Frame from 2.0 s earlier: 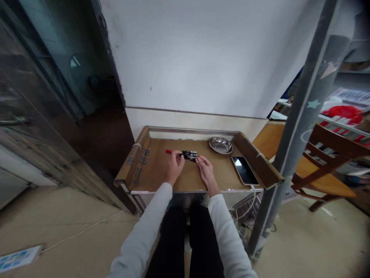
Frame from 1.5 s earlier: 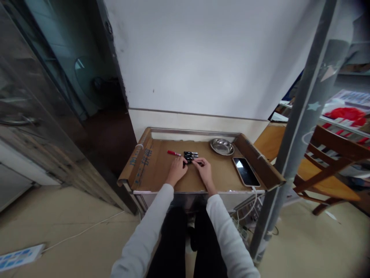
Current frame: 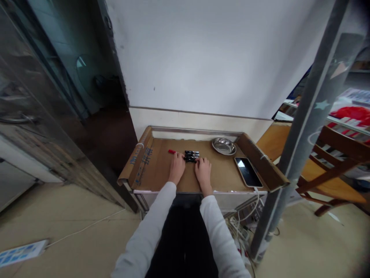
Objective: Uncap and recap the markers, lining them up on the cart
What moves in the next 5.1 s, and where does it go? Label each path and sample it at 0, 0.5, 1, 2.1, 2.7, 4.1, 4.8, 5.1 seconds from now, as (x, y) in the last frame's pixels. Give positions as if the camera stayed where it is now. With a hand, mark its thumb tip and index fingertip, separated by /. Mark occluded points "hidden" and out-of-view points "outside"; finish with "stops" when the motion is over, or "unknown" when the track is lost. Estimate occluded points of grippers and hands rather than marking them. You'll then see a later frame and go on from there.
red marker: (175, 153) (176, 155) (194, 162) (196, 160) (196, 158) (194, 164) stops
left hand: (182, 159)/(185, 157) (177, 157)/(177, 155) (196, 165)/(198, 162) (193, 162)/(191, 158) (190, 159)/(187, 157) (183, 162)/(184, 161) (176, 162)/(177, 158) (182, 163)/(185, 160)
right hand: (199, 162)/(196, 161) (200, 162)/(196, 161) (200, 159)/(196, 159) (204, 160)/(202, 159) (204, 161)/(206, 159) (202, 165)/(201, 159) (204, 168)/(204, 161) (203, 167)/(203, 162)

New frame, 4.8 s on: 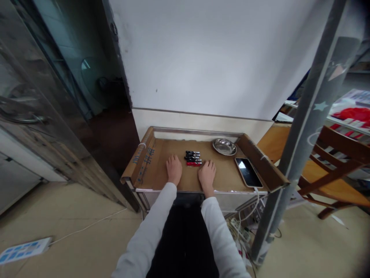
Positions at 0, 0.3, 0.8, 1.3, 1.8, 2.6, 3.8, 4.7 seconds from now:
red marker: (194, 164) (194, 164) (195, 164) (194, 164) (193, 165) (194, 164) (191, 166) (179, 158)
left hand: (177, 161)/(178, 158) (183, 163)/(185, 160) (189, 168)/(190, 167) (187, 162)/(188, 158) (186, 160)/(187, 158) (189, 163)/(192, 161) (194, 169)/(195, 165) (184, 160)/(185, 158)
right hand: (205, 168)/(204, 161) (204, 167)/(203, 163) (199, 168)/(198, 166) (195, 167)/(194, 165) (195, 167)/(194, 166) (196, 164)/(195, 163) (203, 163)/(202, 163) (198, 165)/(195, 155)

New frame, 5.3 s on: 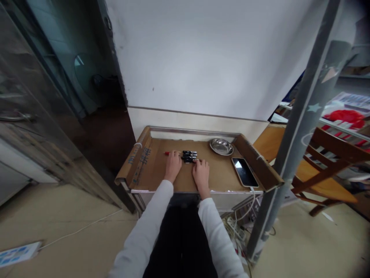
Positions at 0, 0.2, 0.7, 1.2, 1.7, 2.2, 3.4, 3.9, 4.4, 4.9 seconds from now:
black marker: (190, 161) (190, 161) (190, 161) (190, 161) (190, 161) (187, 164) (171, 157) stops
left hand: (178, 158)/(181, 154) (186, 164)/(189, 164) (186, 164)/(189, 162) (187, 165)/(190, 164) (189, 165)/(192, 160) (189, 165)/(190, 163) (178, 160)/(178, 156) (187, 161)/(191, 158) (185, 161)/(187, 159) (187, 162)/(189, 161)

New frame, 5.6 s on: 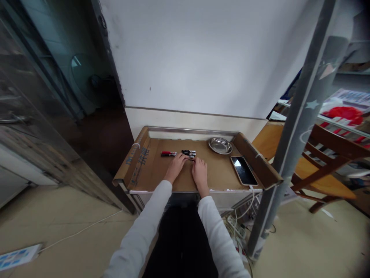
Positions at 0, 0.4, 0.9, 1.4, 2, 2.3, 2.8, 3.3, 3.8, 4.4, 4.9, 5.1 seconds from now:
black marker: (188, 158) (189, 158) (189, 158) (186, 164) (181, 158) (169, 157) stops
left hand: (187, 160)/(189, 158) (188, 161)/(191, 160) (188, 161)/(191, 158) (191, 165)/(190, 163) (187, 160)/(188, 157) (174, 159)/(174, 157) (181, 161)/(184, 158) (186, 160)/(187, 157) (186, 159)/(186, 159) (187, 160)/(189, 159) (185, 160)/(189, 153) (188, 161)/(190, 155)
right hand: (195, 163)/(193, 162) (196, 162)/(194, 162) (193, 163)/(191, 161) (201, 162)/(200, 162) (188, 165)/(191, 153) (195, 162)/(194, 156) (195, 161)/(195, 158) (195, 162)/(196, 160) (193, 160)/(193, 160) (190, 161)/(190, 159) (192, 161)/(192, 160) (196, 160)/(195, 159)

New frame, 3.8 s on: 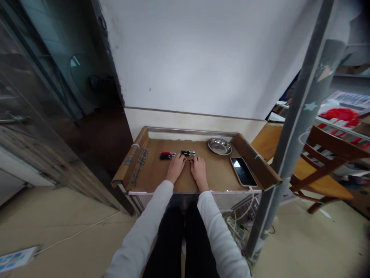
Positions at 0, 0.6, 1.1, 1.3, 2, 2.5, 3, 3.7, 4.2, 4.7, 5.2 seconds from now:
black marker: (188, 155) (189, 155) (188, 156) (187, 156) (181, 159) (168, 159) stops
left hand: (185, 160)/(186, 160) (186, 161)/(188, 160) (185, 161)/(188, 154) (187, 162)/(189, 156) (184, 161)/(187, 157) (169, 162)/(171, 158) (181, 161)/(184, 157) (187, 158)/(187, 157) (190, 158)/(191, 158) stops

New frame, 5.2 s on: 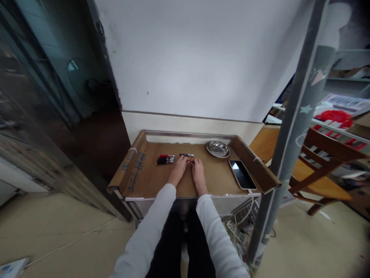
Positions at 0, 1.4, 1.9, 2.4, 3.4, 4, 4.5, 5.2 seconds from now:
black marker: (187, 155) (186, 162) (174, 161) (169, 164) (168, 164) (187, 159) (189, 155) (185, 153)
left hand: (189, 161)/(190, 162) (187, 164)/(189, 163) (178, 165)/(179, 162) (171, 167)/(171, 163) (171, 166)/(170, 162) (189, 160)/(188, 157) (189, 156)/(187, 152) (180, 152)/(179, 149)
right hand: (194, 163)/(190, 162) (198, 164)/(194, 162) (191, 167)/(190, 156) (193, 169)/(192, 164) (194, 168)/(194, 166) (191, 159)/(189, 160) (193, 156)/(192, 155) (193, 158)/(192, 155)

